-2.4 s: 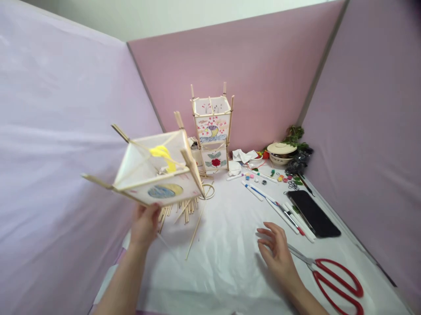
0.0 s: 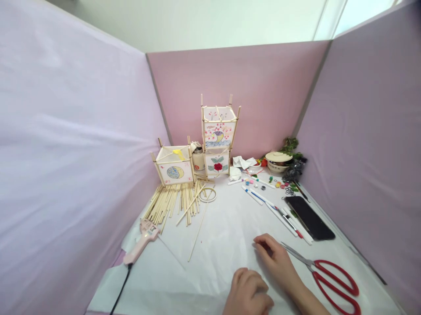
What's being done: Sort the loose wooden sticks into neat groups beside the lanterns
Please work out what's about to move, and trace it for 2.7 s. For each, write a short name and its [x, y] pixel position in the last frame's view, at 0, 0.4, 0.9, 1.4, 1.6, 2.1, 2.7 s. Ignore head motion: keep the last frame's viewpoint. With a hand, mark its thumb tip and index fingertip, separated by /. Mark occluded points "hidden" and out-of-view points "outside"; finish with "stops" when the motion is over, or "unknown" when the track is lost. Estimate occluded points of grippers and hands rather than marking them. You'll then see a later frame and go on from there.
left hand: [264, 300]/[272, 304] [270, 303]/[271, 307] [260, 304]/[276, 308] [259, 310]/outside [263, 314]/outside outside [180, 205]/[180, 202]
right hand: [258, 244]/[255, 245] [259, 243]/[256, 245] [263, 244]/[257, 243] [264, 244]/[258, 243] [262, 245]/[257, 246] [261, 247]/[258, 249] [219, 233]/[212, 234]

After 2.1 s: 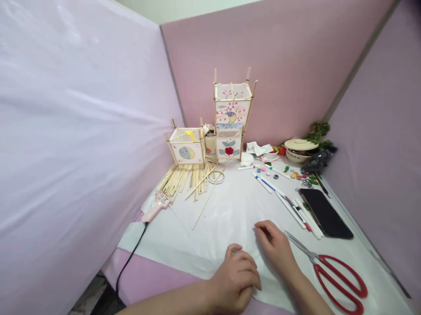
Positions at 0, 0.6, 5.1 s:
left hand: [250, 288]/[262, 292] [188, 183]/[188, 180] [276, 174]/[280, 176]
right hand: [259, 230]/[256, 231] [220, 211]/[213, 211] [212, 223]/[209, 222]

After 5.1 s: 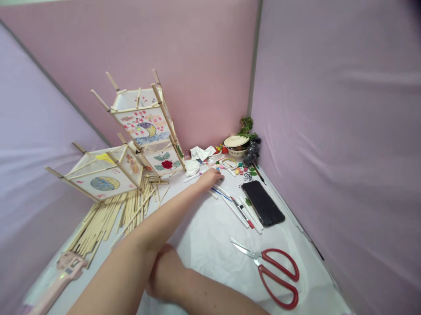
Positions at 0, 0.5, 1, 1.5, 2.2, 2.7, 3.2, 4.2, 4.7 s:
bunch of wooden sticks: hidden hidden hidden hidden hidden hidden hidden [160, 240] [169, 222]

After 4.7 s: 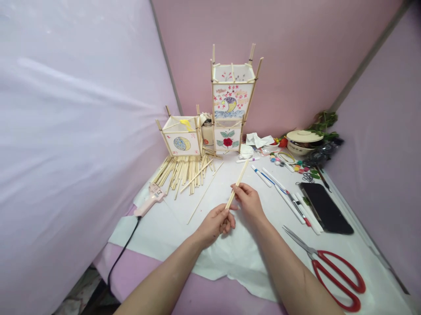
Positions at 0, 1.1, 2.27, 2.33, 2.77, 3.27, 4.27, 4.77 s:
bunch of wooden sticks: [237, 186] [235, 191] [223, 188] [224, 189] [228, 187] [231, 185] [249, 176] [246, 179]
left hand: [230, 208]/[235, 210] [200, 194]/[202, 194] [222, 209]/[227, 209] [222, 209]/[228, 210] [192, 189]/[191, 189] unknown
right hand: [233, 187]/[230, 189] [232, 186]/[231, 191] [220, 204]/[216, 204] [219, 204]/[216, 204] [224, 197]/[221, 198] [224, 197]/[222, 199] [245, 179]/[243, 186] [240, 181]/[243, 191]

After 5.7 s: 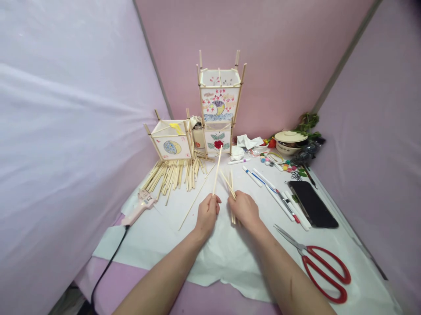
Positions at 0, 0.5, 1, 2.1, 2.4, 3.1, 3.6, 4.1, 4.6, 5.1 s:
bunch of wooden sticks: [232, 198] [225, 204] stops
single wooden stick: [216, 175] [230, 183] [228, 185] [231, 184] [232, 182] [219, 191] [220, 195] [221, 195] [222, 198] [219, 197]
left hand: [215, 196]/[220, 203] [225, 202]/[225, 208] [220, 197]/[222, 203] [221, 195]/[221, 201] [222, 195]/[222, 202] [222, 190]/[219, 191] stops
right hand: [233, 198]/[233, 202] [230, 186]/[229, 188] [225, 191]/[226, 195] [225, 192]/[225, 196] [225, 192]/[226, 195] [220, 195]/[224, 201] [221, 196]/[224, 202] [222, 196]/[224, 202] [223, 198]/[224, 203] [221, 194]/[222, 202]

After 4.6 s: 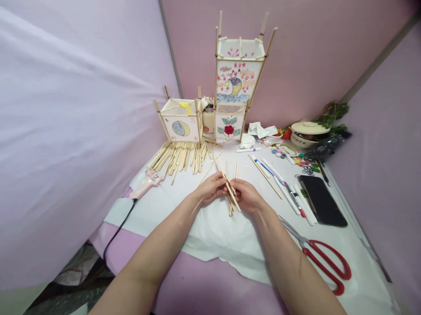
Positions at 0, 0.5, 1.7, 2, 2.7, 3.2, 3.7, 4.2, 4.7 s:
red-handled scissors: [318, 255] [318, 255] [318, 255] [318, 255] [300, 255] [236, 218] [238, 213] [242, 212] [253, 210]
single wooden stick: [228, 183] [225, 182] [219, 174] [216, 167] [217, 166] [215, 165] [216, 165] [218, 168] [218, 170]
left hand: [231, 179]/[226, 181] [229, 177]/[223, 179] [223, 171]/[219, 173] [221, 168]/[218, 171] [223, 169]/[218, 172] [222, 169]/[219, 172] [222, 169]/[221, 170] [227, 174]/[227, 174] [230, 173]/[227, 174]
right hand: [229, 183]/[229, 188] [228, 179]/[227, 187] [237, 176]/[236, 178] [301, 225]/[297, 216] [299, 259]/[308, 264] [252, 204]/[223, 217] [253, 199]/[228, 210] [256, 202]/[235, 208] [263, 200]/[246, 206]

